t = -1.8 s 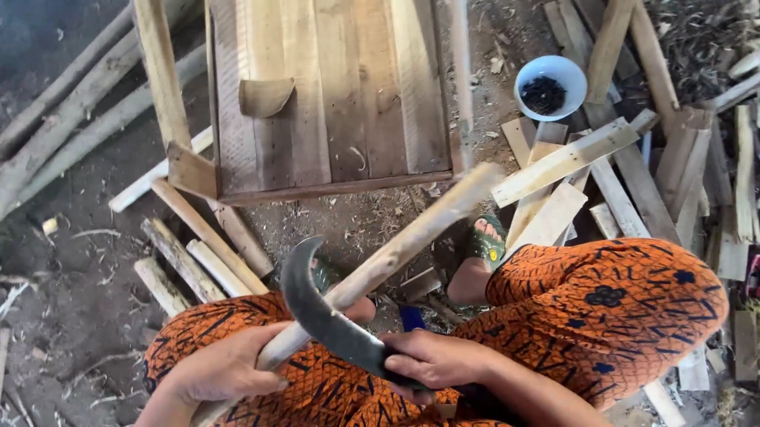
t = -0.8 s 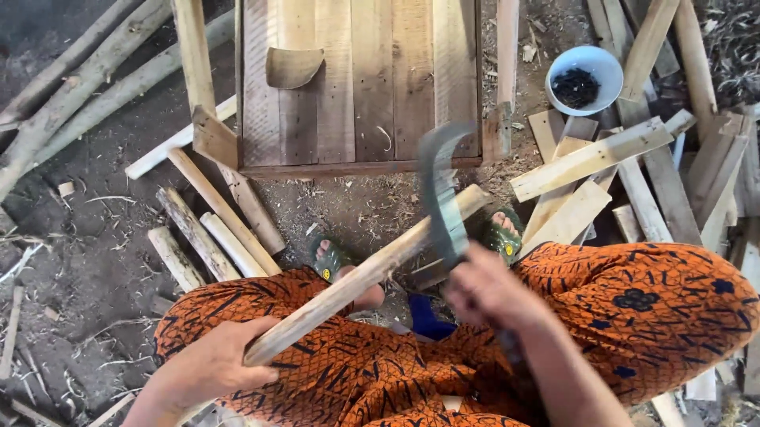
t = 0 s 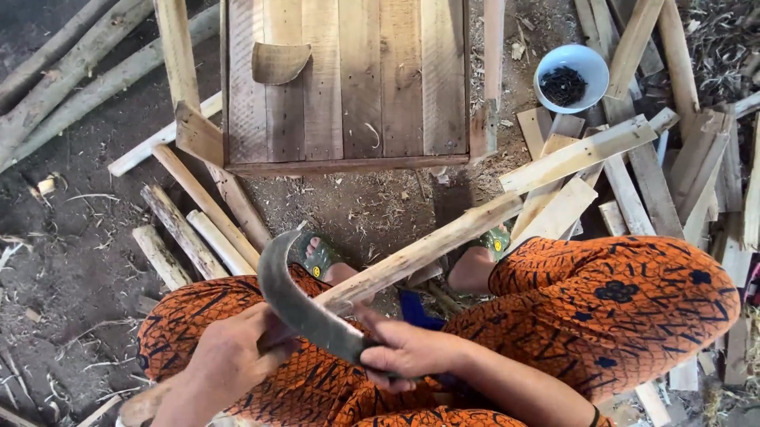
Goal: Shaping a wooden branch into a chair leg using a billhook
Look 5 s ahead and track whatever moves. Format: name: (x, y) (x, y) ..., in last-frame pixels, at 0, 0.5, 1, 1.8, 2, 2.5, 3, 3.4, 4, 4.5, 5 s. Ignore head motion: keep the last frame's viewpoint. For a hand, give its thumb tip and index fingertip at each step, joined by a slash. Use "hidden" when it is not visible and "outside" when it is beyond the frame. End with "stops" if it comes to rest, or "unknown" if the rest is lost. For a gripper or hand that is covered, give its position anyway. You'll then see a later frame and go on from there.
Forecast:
peeled wooden branch: (332, 302) (316, 287) (315, 291) (280, 321) (265, 334) (257, 319) (299, 283) (282, 286) (281, 298) (197, 223) (209, 217)
curved billhook: (344, 342) (365, 306) (385, 294) (459, 238) (461, 255) (351, 322) (430, 278) (440, 271) (437, 284) (392, 247) (343, 271)
left hand: (285, 353)/(292, 317) (288, 331)/(291, 295) (289, 333)/(301, 304) (219, 388)/(234, 337) (206, 393)/(214, 348) (240, 353)/(238, 317) (324, 263)/(319, 256) (241, 335)/(236, 294) (278, 317)/(258, 327) outside (32, 371)/outside
right hand: (372, 354)/(382, 367) (383, 327)/(358, 274) (399, 319)/(372, 292) (468, 259)/(450, 232) (469, 276)/(445, 253) (378, 342)/(345, 314) (438, 307)/(441, 267) (446, 306)/(443, 268) (459, 324)/(440, 290) (409, 298)/(396, 242) (393, 317)/(363, 288)

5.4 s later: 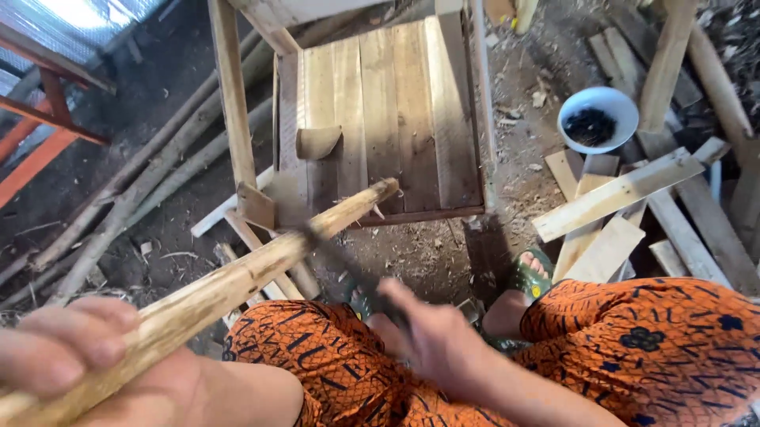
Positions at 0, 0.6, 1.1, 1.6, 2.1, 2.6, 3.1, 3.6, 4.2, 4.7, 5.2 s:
peeled wooden branch: (220, 292) (208, 341) (235, 305) (229, 251) (241, 210) (241, 214) (228, 212) (228, 211) (227, 216) (219, 232) (209, 222)
curved billhook: (368, 287) (369, 290) (368, 282) (369, 266) (381, 255) (389, 241) (360, 268) (402, 235) (382, 240) (377, 251) (395, 237)
left hand: outside/(43, 383) outside/(13, 415) outside (184, 287)/(197, 257) (152, 218)/(155, 208) (143, 232)/(150, 219) (111, 219)/(130, 218) (133, 224)/(139, 215) (102, 287)/(122, 213) (130, 301)/(163, 223) (111, 300)/(132, 195)
right hand: (383, 328)/(380, 298) (384, 341)/(381, 299) (381, 324)/(380, 297) (378, 305)/(380, 282) (394, 285)/(386, 263) (402, 275)/(392, 242) (388, 306)/(376, 275) (413, 261)/(407, 243) (404, 277)/(391, 249) (398, 286)/(388, 263) (419, 273)/(409, 233)

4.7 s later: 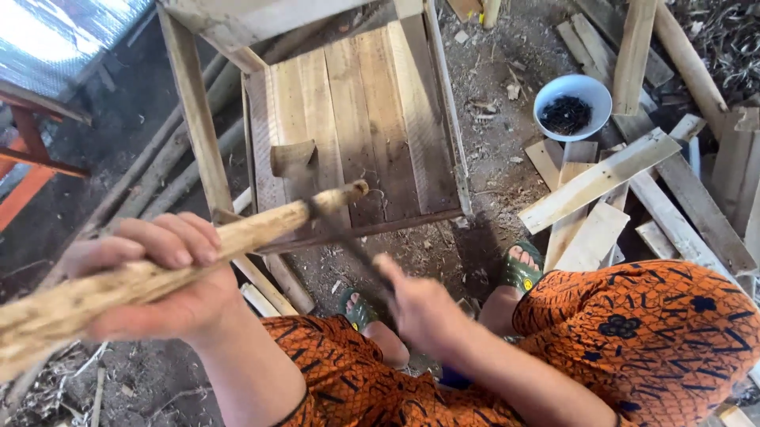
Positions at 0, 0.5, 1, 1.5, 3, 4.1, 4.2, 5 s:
peeled wooden branch: (190, 259) (180, 248) (179, 262) (195, 278) (187, 264) (179, 255) (174, 259) (183, 252)
curved billhook: (362, 259) (381, 242) (371, 246) (355, 253) (345, 249) (357, 241) (352, 244) (322, 286)
left hand: (96, 339)/(130, 253) (77, 338)/(95, 227) (161, 292)/(126, 242) (210, 301)/(167, 266) (108, 272)/(91, 264) (87, 263)/(61, 257) (78, 271)/(64, 261) (100, 261)/(67, 255)
right hand: (385, 292)/(374, 269) (407, 277)/(395, 237) (394, 286)/(380, 242) (381, 297)/(366, 260) (367, 284)/(350, 253) (379, 276)/(359, 238) (373, 282)/(356, 248) (362, 329)/(338, 290)

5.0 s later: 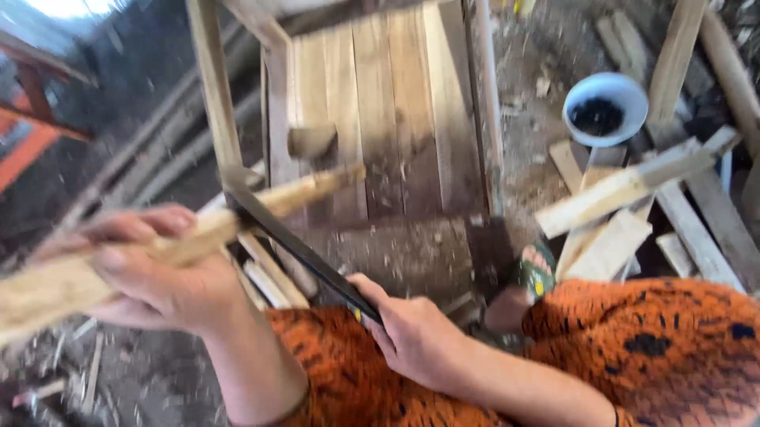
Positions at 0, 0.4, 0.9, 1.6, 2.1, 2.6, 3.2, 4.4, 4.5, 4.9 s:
peeled wooden branch: (190, 240) (186, 227) (181, 228) (183, 236) (184, 244) (178, 241) (169, 246) (170, 263) (206, 312) (343, 297)
curved billhook: (332, 279) (328, 260) (351, 252) (368, 236) (339, 260) (343, 249) (345, 245) (355, 247) (363, 248) (439, 292)
left hand: (101, 247)/(65, 240) (84, 241)/(67, 228) (101, 225)/(73, 225) (129, 233)/(90, 236) (130, 242)/(92, 243) (124, 232)/(87, 235) (128, 240)/(92, 247) (138, 265)/(113, 257) (153, 390)/(176, 308) (291, 326)/(327, 316)
right hand: (372, 324)/(349, 284) (371, 304)/(349, 271) (374, 296)/(362, 251) (393, 278)/(377, 234) (365, 310)/(354, 272) (372, 288)/(360, 257) (368, 280)/(363, 271) (374, 278)/(365, 243) (381, 282)/(373, 248) (467, 328)/(438, 300)

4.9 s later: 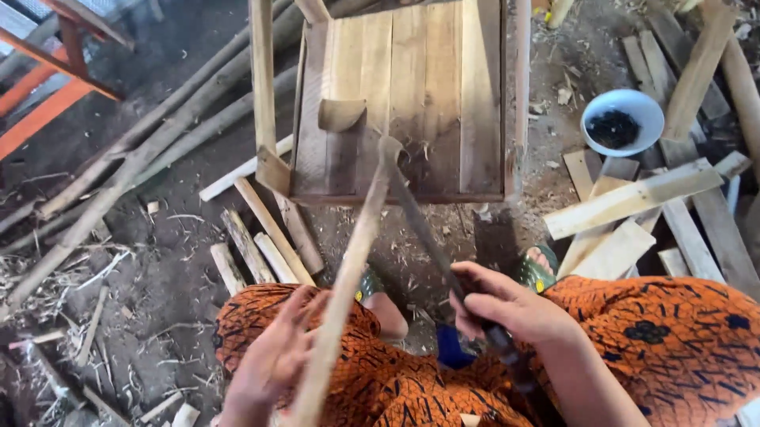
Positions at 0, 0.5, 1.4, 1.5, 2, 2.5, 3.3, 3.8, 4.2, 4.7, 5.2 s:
peeled wooden branch: (350, 273) (348, 295) (336, 328) (340, 331) (337, 330) (330, 323) (338, 322) (335, 322) (330, 325) (302, 347) (322, 321)
curved billhook: (445, 270) (406, 336) (429, 281) (395, 310) (377, 337) (364, 359) (390, 328) (391, 331) (390, 327) (440, 278) (408, 301)
left hand: (298, 297)/(334, 288) (364, 309)/(369, 281) (334, 366)/(347, 329) (339, 359)/(351, 324) (330, 374)/(347, 338) (329, 368)/(334, 354) (337, 345)/(343, 336) (332, 346)/(335, 336) (330, 348)/(332, 337) (316, 356)/(318, 336) (339, 331)/(336, 304)
right hand: (470, 306)/(444, 279) (429, 353)/(410, 345) (429, 301)/(414, 290) (409, 321)/(388, 314) (395, 360)/(388, 353) (384, 372)/(376, 373) (401, 340)/(388, 336) (404, 346)/(390, 343) (406, 340)/(398, 342) (447, 293)/(435, 281) (417, 318)/(406, 291)

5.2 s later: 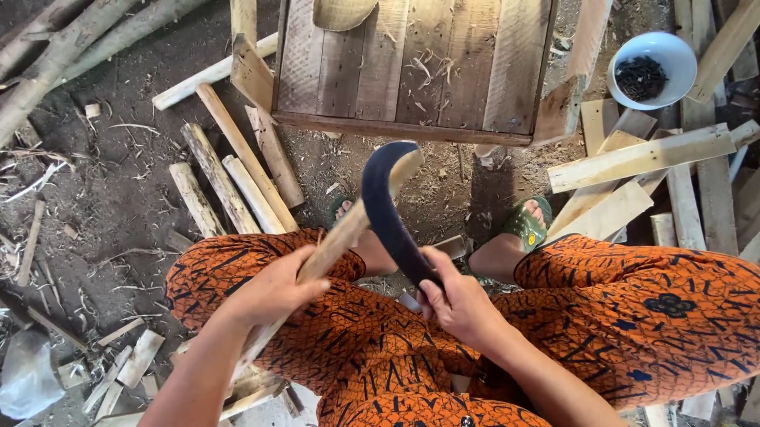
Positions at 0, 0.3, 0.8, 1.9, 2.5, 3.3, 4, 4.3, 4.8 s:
peeled wooden branch: (311, 273) (287, 208) (316, 197) (321, 239) (293, 280) (253, 301) (231, 305) (236, 303) (283, 288)
curved billhook: (413, 263) (380, 290) (407, 297) (448, 293) (372, 296) (419, 249) (414, 243) (427, 236) (416, 254)
left hand: (330, 286)/(328, 256) (322, 219)/(315, 186) (346, 226)/(348, 198) (338, 266)/(341, 221) (296, 303)/(313, 264) (263, 313)/(279, 279) (260, 300)/(270, 255) (264, 299)/(274, 256) (326, 271)/(320, 245)
right hand: (422, 283)/(412, 253) (399, 311)/(387, 284) (394, 267)/(371, 269) (452, 312)/(444, 319) (388, 309)/(384, 321) (429, 292)/(428, 295) (417, 256)/(410, 256) (424, 276)/(433, 273) (426, 253)/(404, 227)

